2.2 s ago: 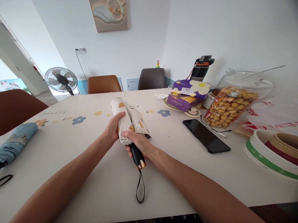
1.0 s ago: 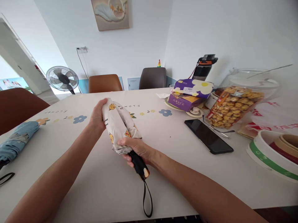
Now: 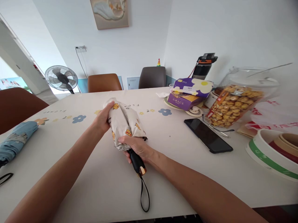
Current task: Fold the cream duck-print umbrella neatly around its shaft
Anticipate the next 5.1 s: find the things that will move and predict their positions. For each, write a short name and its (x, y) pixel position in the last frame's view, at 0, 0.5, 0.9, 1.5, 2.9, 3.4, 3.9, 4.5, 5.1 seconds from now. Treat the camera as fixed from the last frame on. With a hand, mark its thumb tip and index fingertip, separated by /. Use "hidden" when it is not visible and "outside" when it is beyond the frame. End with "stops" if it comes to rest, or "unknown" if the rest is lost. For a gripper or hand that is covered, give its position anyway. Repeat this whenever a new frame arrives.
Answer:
left hand: (115, 102)/(117, 105) (127, 109)/(127, 112) (127, 114)/(127, 113) (127, 114)/(127, 113) (142, 126)/(146, 118) (149, 136)/(148, 141) (140, 130)/(138, 135) (133, 124)/(131, 130) (138, 126)/(128, 126)
right hand: (119, 140)/(122, 145) (122, 135)/(126, 138) (120, 136)/(124, 141) (120, 135)/(117, 138) (123, 137)/(124, 139) (125, 138)/(124, 139) (116, 146)/(119, 144) (116, 146)/(120, 145) (119, 141)/(122, 142)

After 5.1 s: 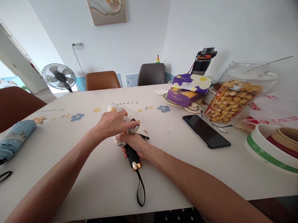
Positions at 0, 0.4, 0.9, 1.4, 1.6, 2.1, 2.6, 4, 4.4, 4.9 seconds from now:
left hand: (135, 123)/(126, 123) (130, 125)/(126, 124) (124, 119)/(122, 123) (116, 108)/(117, 107) (116, 109)/(120, 103) (115, 116)/(115, 116) (111, 119)/(109, 120) (106, 109)/(107, 110) (108, 108)/(104, 112) (109, 123)/(112, 118)

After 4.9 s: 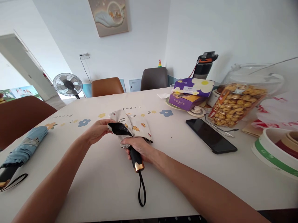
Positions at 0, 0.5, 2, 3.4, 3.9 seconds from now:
cream duck-print folding umbrella: (130, 132) (128, 131) (127, 132) (118, 139) (118, 139)
left hand: (113, 128)/(116, 123) (104, 128)/(109, 119) (113, 123)/(112, 119) (104, 116)/(116, 118) (105, 116)/(116, 117)
right hand: (121, 142)/(124, 143) (121, 138)/(123, 139) (120, 137)/(124, 143) (112, 143)/(111, 146) (112, 143)/(112, 142)

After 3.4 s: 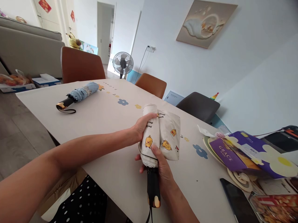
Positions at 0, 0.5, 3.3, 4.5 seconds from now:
cream duck-print folding umbrella: (155, 142) (155, 143) (140, 143) (155, 138)
right hand: (151, 143)/(144, 143) (152, 144)/(149, 141) (155, 161)/(145, 144) (154, 150)/(158, 141)

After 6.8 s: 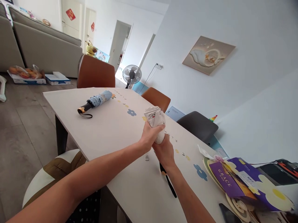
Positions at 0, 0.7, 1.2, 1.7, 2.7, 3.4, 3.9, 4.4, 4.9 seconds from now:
cream duck-print folding umbrella: (157, 133) (156, 148) (156, 152) (154, 150) (155, 152) (154, 151) (151, 151) (151, 149) (154, 152)
left hand: (164, 125)/(159, 121) (160, 120)/(161, 125) (164, 125)/(164, 126) (161, 124)/(158, 124) (162, 121)/(161, 124) (160, 119)/(155, 122) (160, 119)/(162, 121) (162, 120)/(159, 124) (157, 115)/(160, 118)
right hand: (152, 139)/(158, 137) (154, 147)/(151, 148) (161, 136)/(151, 137) (149, 146)/(152, 140) (154, 147)/(150, 148) (149, 156)/(149, 149) (153, 158)/(144, 150) (144, 154)/(146, 149) (156, 153)/(144, 149)

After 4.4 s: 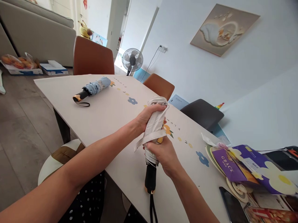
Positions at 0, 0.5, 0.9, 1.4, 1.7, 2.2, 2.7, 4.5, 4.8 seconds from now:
cream duck-print folding umbrella: (154, 138) (157, 140) (157, 133) (161, 137) (158, 137) (157, 138) (159, 137) (168, 138) (170, 138)
left hand: (167, 106)/(163, 111) (161, 100)/(165, 104) (164, 104)/(160, 107) (163, 103)/(169, 108) (162, 106)/(160, 111) (168, 112)/(165, 116) unknown
right hand: (146, 143)/(149, 138) (159, 142)/(147, 137) (151, 142)/(153, 136) (161, 138)/(152, 136) unknown

